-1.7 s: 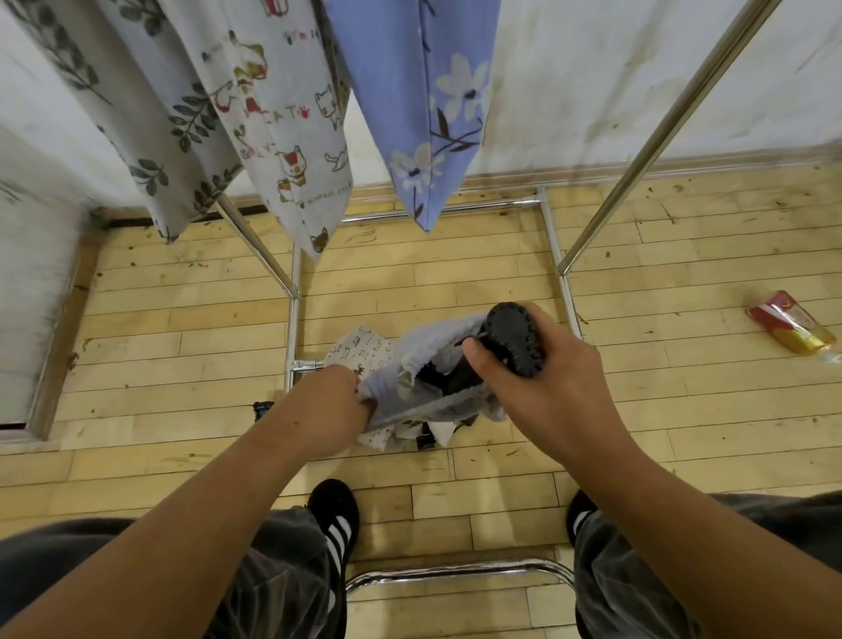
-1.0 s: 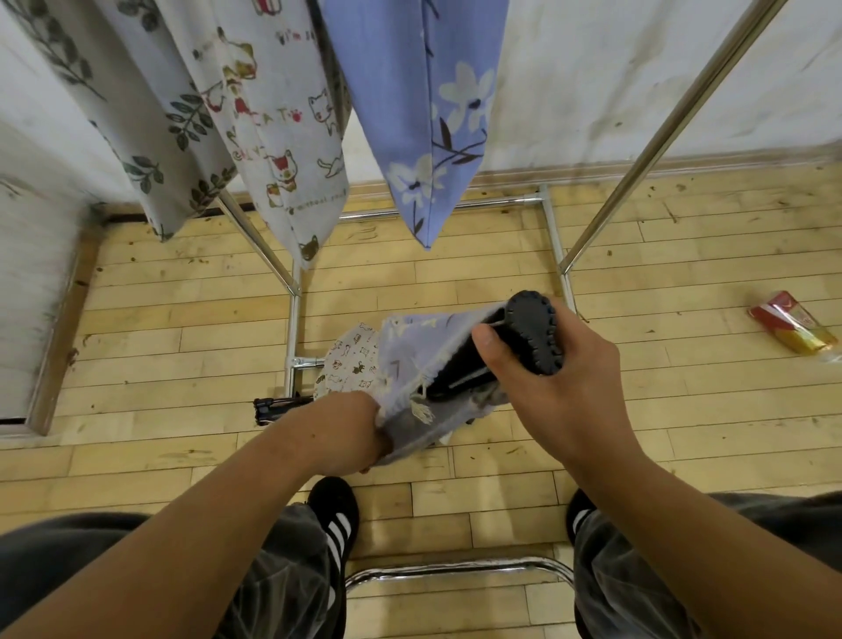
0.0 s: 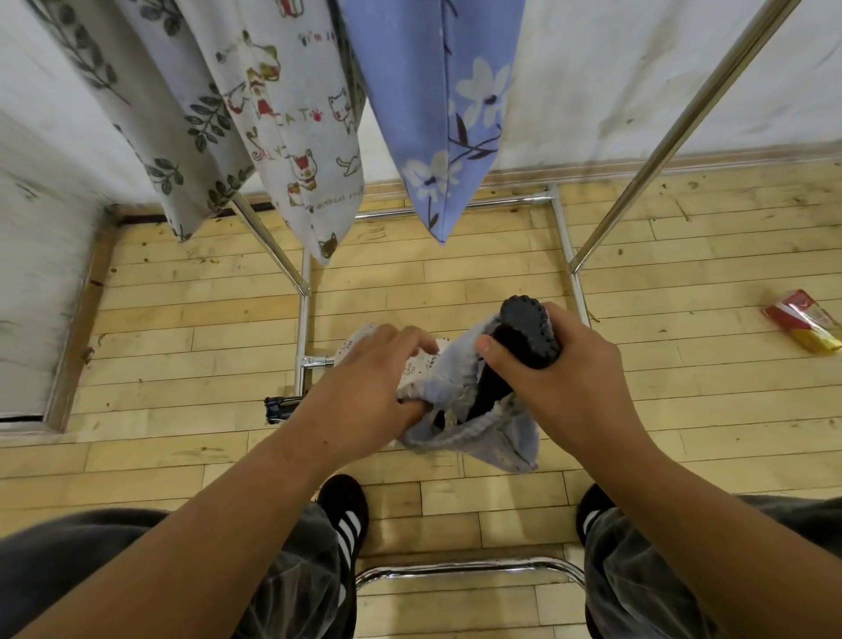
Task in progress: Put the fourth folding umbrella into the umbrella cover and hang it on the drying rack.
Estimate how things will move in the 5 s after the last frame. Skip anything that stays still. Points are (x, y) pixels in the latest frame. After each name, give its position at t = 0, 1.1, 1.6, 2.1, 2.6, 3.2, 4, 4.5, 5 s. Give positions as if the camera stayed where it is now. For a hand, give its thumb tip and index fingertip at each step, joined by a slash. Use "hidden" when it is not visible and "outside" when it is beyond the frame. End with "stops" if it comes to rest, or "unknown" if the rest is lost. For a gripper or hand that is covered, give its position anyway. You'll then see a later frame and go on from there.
black folding umbrella: (507, 356) (507, 353) (503, 347) (509, 345) (489, 356) (485, 369) (482, 348) (477, 350) (476, 353)
blue floral umbrella cover: (467, 402) (470, 411) (465, 402) (478, 405) (458, 407) (454, 415) (454, 406) stops
left hand: (431, 404)/(436, 352) (484, 394)/(480, 375) (490, 385)/(483, 378) (480, 361)/(480, 371) (468, 363)/(467, 366) (464, 348)/(469, 354) (473, 349)/(459, 358) (485, 365)/(461, 338) (474, 350)/(459, 353)
right hand: (485, 342)/(501, 334) (493, 332)/(507, 333) (477, 327)/(492, 322) (486, 325)/(499, 329) (502, 316)/(480, 339) (490, 332)/(469, 339) (481, 356)/(469, 330) (463, 357)/(484, 335) (469, 354)/(474, 336)

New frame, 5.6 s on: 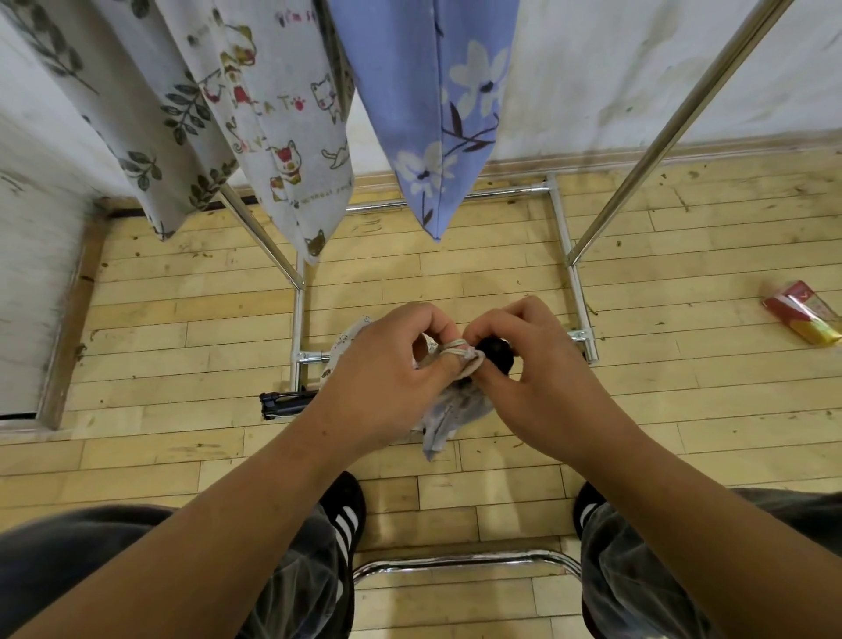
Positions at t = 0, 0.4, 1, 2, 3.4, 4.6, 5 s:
black folding umbrella: (487, 358) (481, 399) (477, 382) hidden (464, 408) hidden hidden
blue floral umbrella cover: (450, 406) (457, 414) (457, 419) (445, 426) (457, 411) (444, 392) (453, 426)
left hand: (471, 345)/(460, 351) (472, 360)/(468, 360) (473, 387)/(479, 371) (460, 390)/(475, 346) (469, 380)/(477, 375) (470, 385)/(482, 378) (479, 387)/(480, 398)
right hand: (462, 358)/(456, 348) (460, 360)/(459, 381) (450, 375)/(448, 397) (445, 378)/(471, 405) (448, 363)/(447, 391) (447, 360)/(454, 403) (439, 372)/(446, 401)

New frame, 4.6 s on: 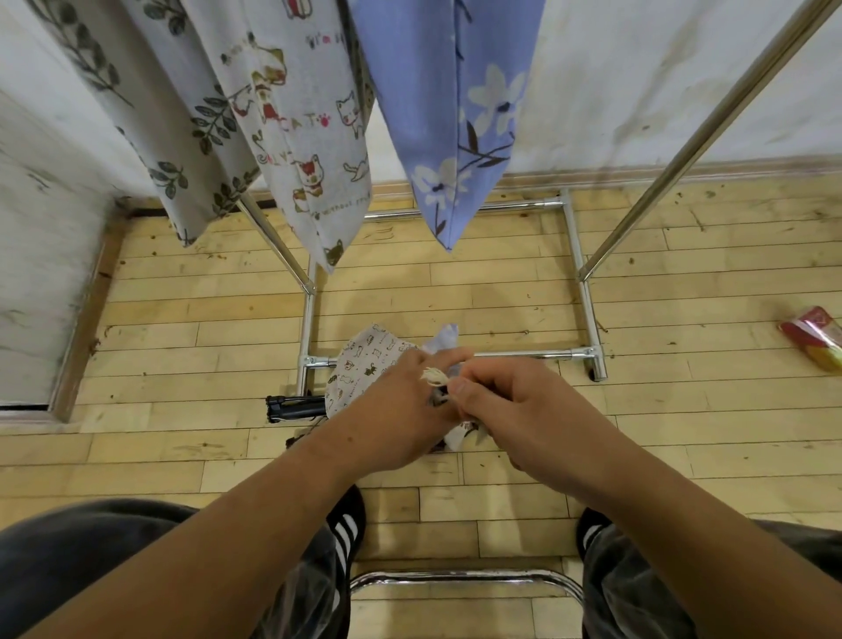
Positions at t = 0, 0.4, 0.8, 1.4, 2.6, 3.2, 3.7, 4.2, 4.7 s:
blue floral umbrella cover: (450, 408) (457, 442) (455, 442) (463, 338) (454, 385) (455, 396) (450, 401) (447, 403) (468, 354)
left hand: (476, 402)/(489, 395) (485, 405)/(486, 415) (481, 428)/(479, 447) (468, 399)/(483, 411) (486, 378)/(472, 301) (486, 395)/(489, 349) (483, 407)/(492, 370) (461, 414)/(470, 424) (436, 393)/(466, 417)
right hand: (455, 377)/(460, 421) (446, 388)/(451, 417) (434, 400)/(477, 435) (437, 393)/(489, 424) (479, 339)/(447, 356) (466, 348)/(449, 380) (464, 349)/(438, 386) (459, 389)/(462, 429) (449, 383)/(465, 433)

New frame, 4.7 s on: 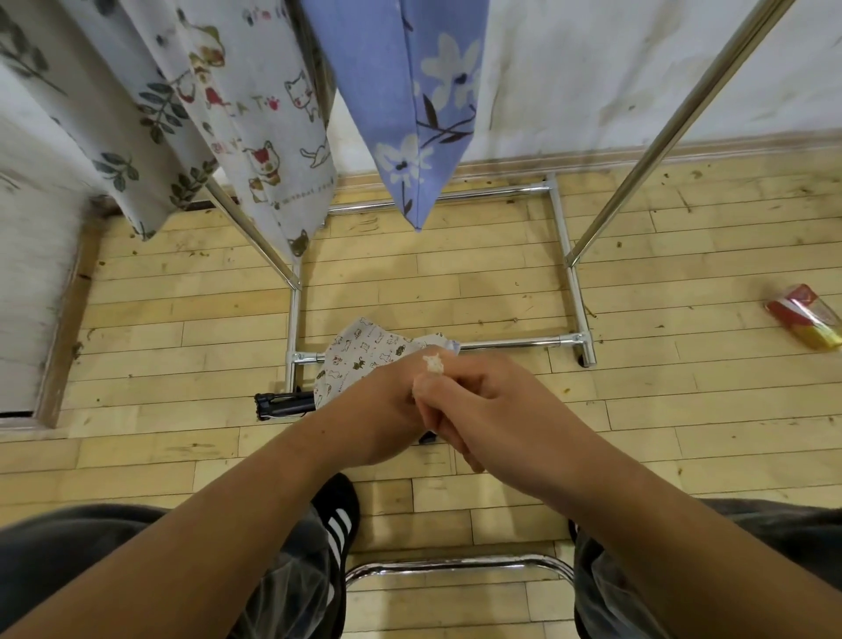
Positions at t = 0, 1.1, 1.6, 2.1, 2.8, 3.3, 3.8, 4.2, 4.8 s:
black folding umbrella: hidden (459, 403) (468, 375) (509, 371) outside hidden hidden hidden hidden
blue floral umbrella cover: (445, 348) (460, 436) (438, 420) (501, 447) (719, 418) hidden hidden hidden hidden
left hand: (417, 388)/(444, 411) (455, 371)/(461, 392) (457, 362)/(459, 381) (515, 343)/(496, 375) unknown
right hand: (423, 379)/(441, 429) (466, 347)/(463, 399) (484, 336)/(467, 341) (527, 313)/(518, 316) unknown

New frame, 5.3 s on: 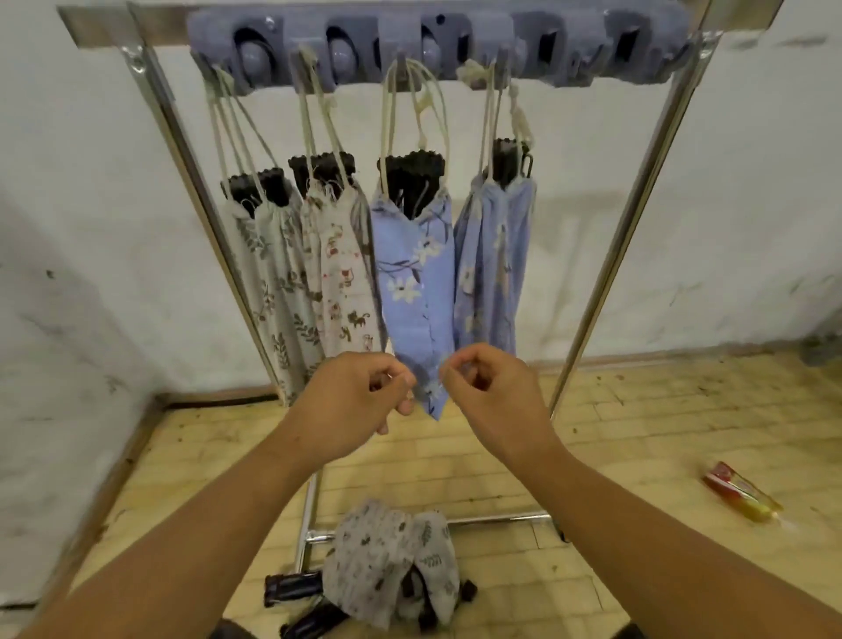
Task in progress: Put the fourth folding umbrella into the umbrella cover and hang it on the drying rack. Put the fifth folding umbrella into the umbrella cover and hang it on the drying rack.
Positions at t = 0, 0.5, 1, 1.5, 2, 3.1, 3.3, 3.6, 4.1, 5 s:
white cat-print umbrella cover: (368, 560) (368, 560) (368, 560) (368, 560) (376, 548) (431, 510) (465, 544) (469, 574) (479, 574) (491, 582)
left hand: (409, 372)/(417, 388) (388, 474)/(393, 486) (379, 545)/(376, 558) (376, 583)/(375, 574) (368, 567)/(361, 559) (415, 492)/(422, 503) (459, 544)/(462, 554) (433, 581)/(434, 556) (438, 592)/(452, 536) (418, 528)/(417, 520)
right hand: (443, 364)/(447, 374) (423, 473)/(423, 478) (450, 531)/(453, 533) (474, 559)/(477, 562) (496, 578)/(495, 584) (473, 525)/(467, 542) (458, 530)/(459, 533) (488, 554)/(481, 544) (499, 555)/(488, 545) (503, 559)/(504, 536)

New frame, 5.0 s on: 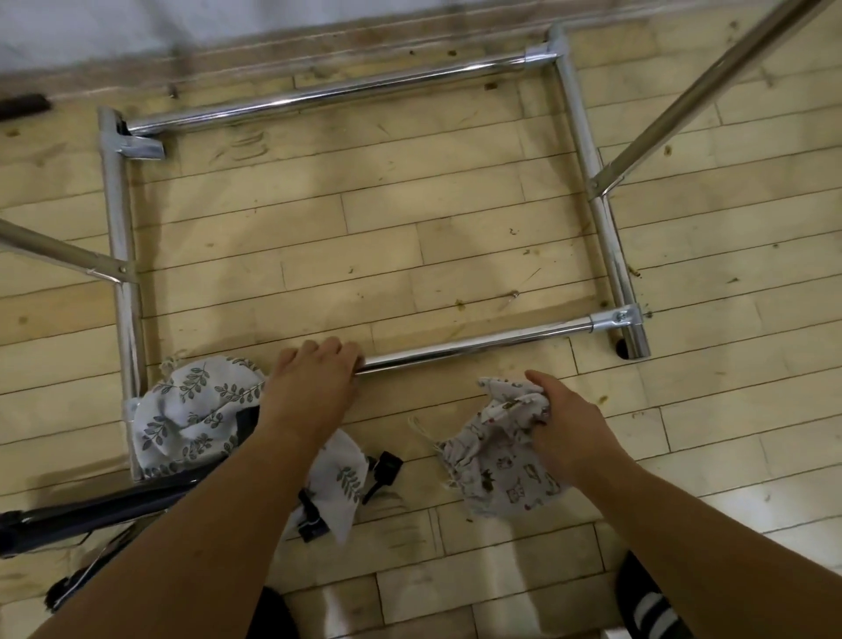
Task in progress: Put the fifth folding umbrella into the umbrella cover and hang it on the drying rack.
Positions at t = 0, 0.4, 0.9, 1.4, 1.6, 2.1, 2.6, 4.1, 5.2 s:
white cat-print umbrella cover: (503, 451) (499, 438) (521, 430) (537, 413) (536, 411) (520, 420) (521, 421) hidden hidden
left hand: (361, 371)/(359, 354) (344, 370)/(350, 351) (346, 358)/(351, 340) (352, 345)/(354, 333) (350, 346)/(352, 334) (352, 347)/(353, 333) (357, 349)/(354, 334) unknown
right hand: (526, 415)/(524, 368) (518, 393)/(524, 343) (552, 396)/(567, 328) (564, 371)/(576, 327) (565, 360)/(566, 333) (551, 371)/(552, 374) (536, 378)/(554, 384) unknown

